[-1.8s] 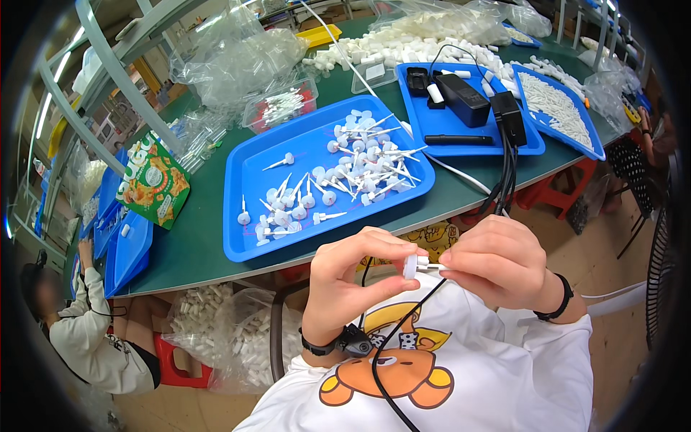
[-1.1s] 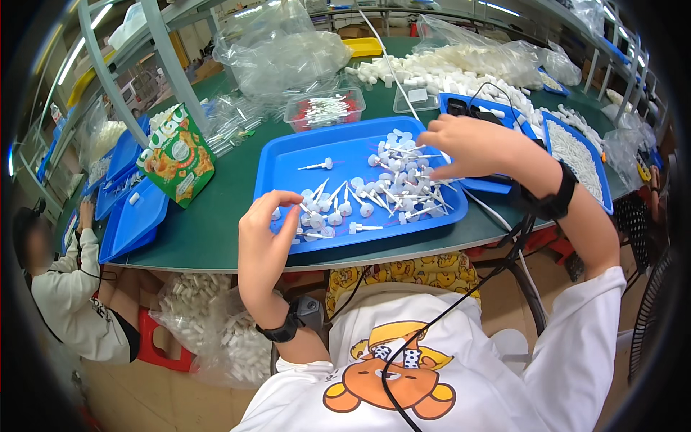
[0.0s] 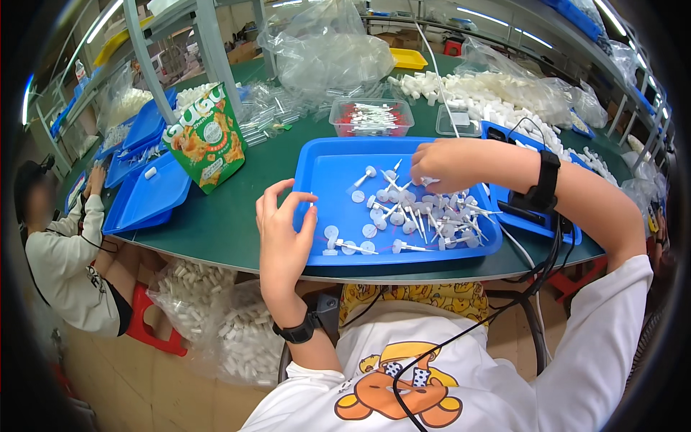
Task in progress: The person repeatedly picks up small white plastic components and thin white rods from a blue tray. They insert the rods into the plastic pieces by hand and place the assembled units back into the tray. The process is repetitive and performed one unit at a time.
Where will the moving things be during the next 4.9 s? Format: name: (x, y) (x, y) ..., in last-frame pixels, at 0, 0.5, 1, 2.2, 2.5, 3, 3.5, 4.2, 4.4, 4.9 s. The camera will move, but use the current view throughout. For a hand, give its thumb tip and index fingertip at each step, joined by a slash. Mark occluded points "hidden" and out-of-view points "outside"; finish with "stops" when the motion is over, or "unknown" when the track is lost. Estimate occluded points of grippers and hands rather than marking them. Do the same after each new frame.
round white plastic disc: (330, 232) (329, 232) (324, 203) (425, 229) (440, 258) (447, 269) (457, 281) (471, 290) (472, 290) (472, 302)
thin white rod with red wires: hidden hidden hidden (485, 255) (492, 279) (494, 275) (481, 289) (477, 294) (477, 294) (478, 305)
left hand: (312, 213)/(311, 202) (324, 239)/(320, 225) (321, 210)/(318, 201) (418, 239)/(419, 213) (429, 267)/(439, 241) (435, 280)/(446, 253) (447, 293)/(457, 264) (462, 303)/(472, 274) (463, 302)/(473, 274) (463, 315)/(472, 294)
right hand: (431, 191)/(417, 183) (411, 138)/(411, 135) (371, 119)/(368, 114) (516, 267)/(517, 258) (519, 285)/(521, 281) (521, 282)/(525, 275) (505, 298)/(513, 287) (500, 310)/(499, 288) (499, 309)/(499, 288) (490, 316)/(496, 296)

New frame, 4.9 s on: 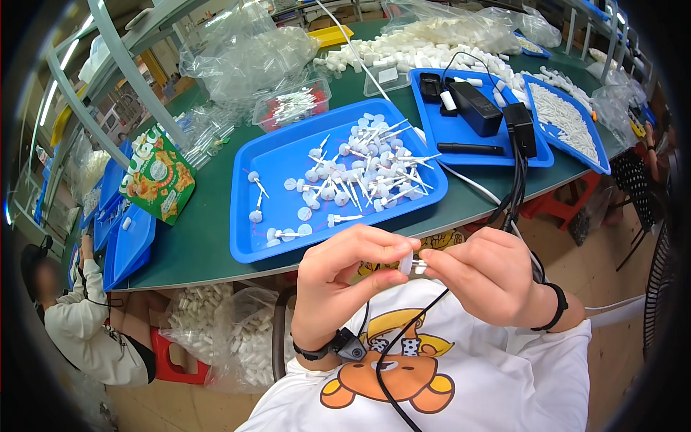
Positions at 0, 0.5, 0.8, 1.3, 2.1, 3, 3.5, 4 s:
round white plastic disc: (406, 262) (411, 274) (415, 273) (420, 292) (351, 241) (355, 246) (350, 254) (342, 249)
thin white rod with red wires: (420, 265) (424, 275) (427, 275) (431, 295) (389, 231) (396, 237) (398, 248) (393, 244)
left hand: (404, 278)/(403, 255) (409, 290)/(413, 264) (414, 288)/(414, 259) (414, 303)/(417, 275) (354, 249)/(357, 226) (357, 254)/(358, 225) (348, 274)/(356, 229) (337, 269)/(347, 227)
right hand: (443, 273)/(435, 251) (436, 279)/(429, 269) (439, 278)/(431, 272) (442, 291)/(434, 286) (568, 121)/(567, 120) (537, 110)/(541, 109) (457, 235)/(447, 215) (454, 237)/(444, 224)

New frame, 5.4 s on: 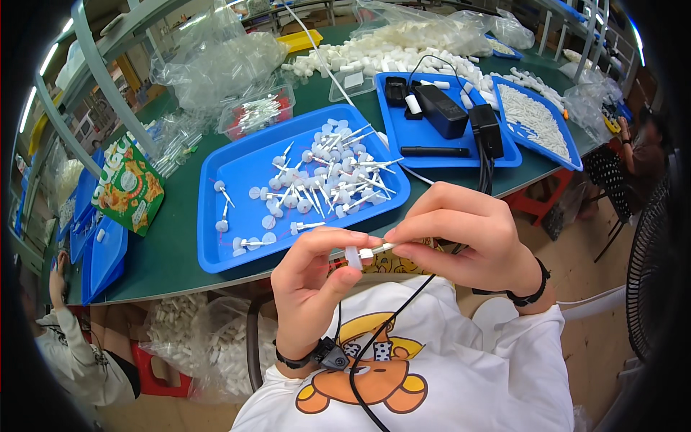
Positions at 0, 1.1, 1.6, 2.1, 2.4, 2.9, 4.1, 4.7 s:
round white plastic disc: (353, 258) (348, 257) (353, 248) (358, 216) (386, 181) (377, 185) hidden hidden
thin white rod with red wires: (373, 252) (363, 250) (367, 245) (373, 212) (408, 181) (403, 184) hidden hidden
round white plastic disc: hidden hidden hidden hidden hidden hidden (247, 195) (246, 234)
left hand: (359, 273)/(356, 239) (359, 270)/(353, 237) (358, 254)/(357, 233) (313, 228)/(305, 216) (237, 222)/(228, 215) (270, 231)/(263, 218) (244, 216)/(241, 198) (252, 244)/(240, 217)
right hand: (403, 251)/(398, 238) (394, 248)/(390, 232) (383, 251)/(383, 238) (382, 219)/(382, 210) (402, 180)/(398, 172) (393, 181)/(389, 176) (269, 107)/(270, 104) (339, 219)/(323, 208)

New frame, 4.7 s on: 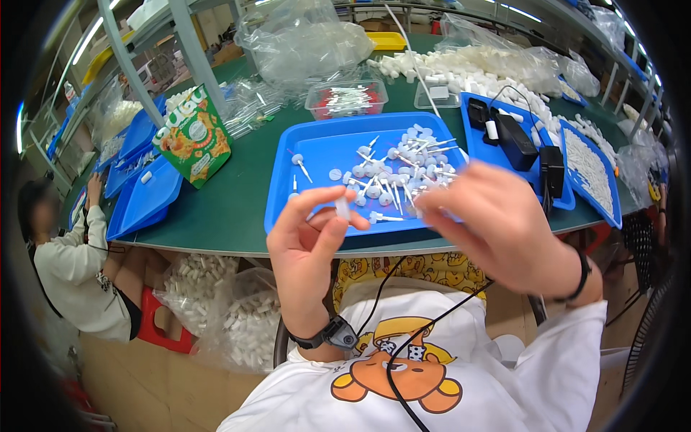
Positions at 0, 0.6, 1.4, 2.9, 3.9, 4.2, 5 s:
round white plastic disc: (343, 210) (433, 260) (448, 268) (446, 263) (425, 258) (424, 260) (433, 271)
thin white rod with red wires: hidden (476, 271) (473, 269) (473, 251) (457, 241) (457, 236) (470, 266)
left hand: (348, 220)/(340, 192) (428, 275)/(432, 238) (444, 285)/(452, 250) (446, 275)/(450, 252) (433, 270)/(426, 246) (434, 275)/(430, 246) (435, 294)/(441, 258)
right hand: (434, 215)/(429, 202) (487, 275)/(490, 264) (494, 290)/(490, 264) (559, 156)/(559, 153) (566, 164)/(566, 162) (573, 140)/(574, 138) (498, 266)/(501, 255)

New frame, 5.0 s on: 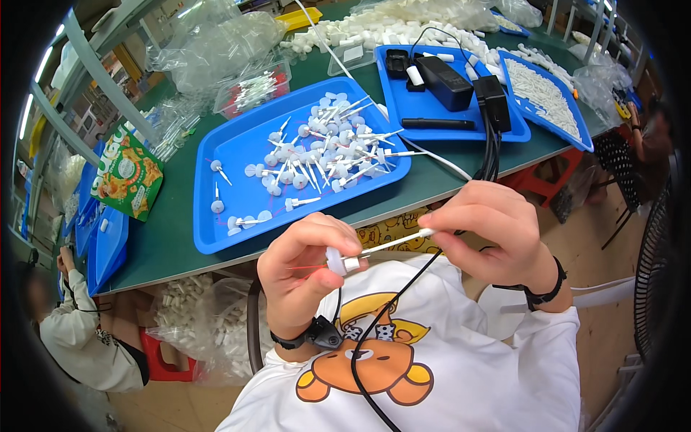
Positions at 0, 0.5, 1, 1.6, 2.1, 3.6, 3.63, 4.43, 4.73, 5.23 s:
round white plastic disc: (336, 261) (332, 255) (374, 247) (382, 258) (389, 253) (415, 241) (416, 241) (401, 250) stops
thin white rod with red wires: (384, 246) (382, 243) (399, 247) (405, 257) (413, 255) (437, 242) (437, 243) (419, 248) stops
small white tip sleeve: (426, 231) (435, 231) (419, 245) (417, 255) (425, 253) hidden hidden hidden hidden hidden
left hand: (339, 290)/(348, 241) (333, 278)/(346, 239) (381, 263)/(386, 233) (393, 279)/(393, 247) (397, 270)/(398, 248) (424, 267)/(407, 242) (424, 268)/(408, 242) (377, 273)/(368, 246) (371, 262)/(362, 242) (367, 256)/(358, 242)
right hand: (436, 233)/(431, 222) (445, 234)/(441, 220) (427, 247)/(427, 235) (419, 258)/(422, 244) (428, 255)/(428, 242) (443, 247)/(439, 232) (442, 247)/(439, 233) (425, 251)/(428, 238) stops

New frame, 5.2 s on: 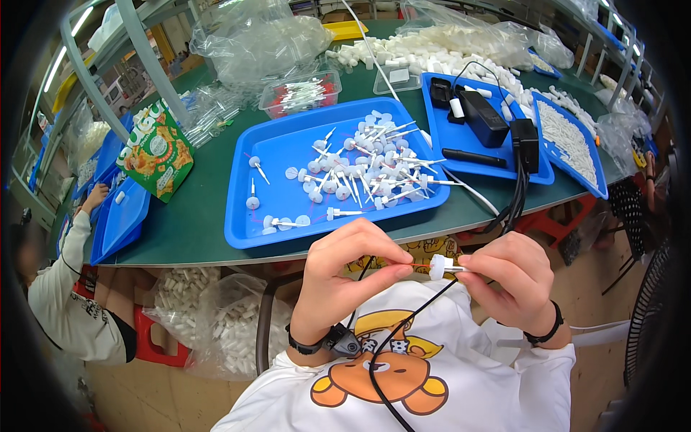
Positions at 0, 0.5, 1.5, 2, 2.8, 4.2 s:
round white plastic disc: (437, 267) (436, 267) (405, 241) (357, 197) (374, 190) (409, 206)
thin white rod with red wires: (455, 268) (451, 266) (421, 244) (386, 208) (373, 223) (414, 238)
white cylindrical cap: (457, 108) (457, 108) (457, 108) (457, 108) (472, 130) (405, 227)
left hand: (407, 271)/(402, 257) (403, 273)/(401, 262) (406, 266)/(407, 222) (357, 209)/(360, 178) (366, 205)/(367, 176) (399, 237)/(417, 225)
right hand: (457, 272)/(468, 260) (456, 272)/(465, 259) (431, 249)/(435, 241) (457, 101)/(460, 93) (468, 125)/(459, 114) (425, 226)/(423, 200)

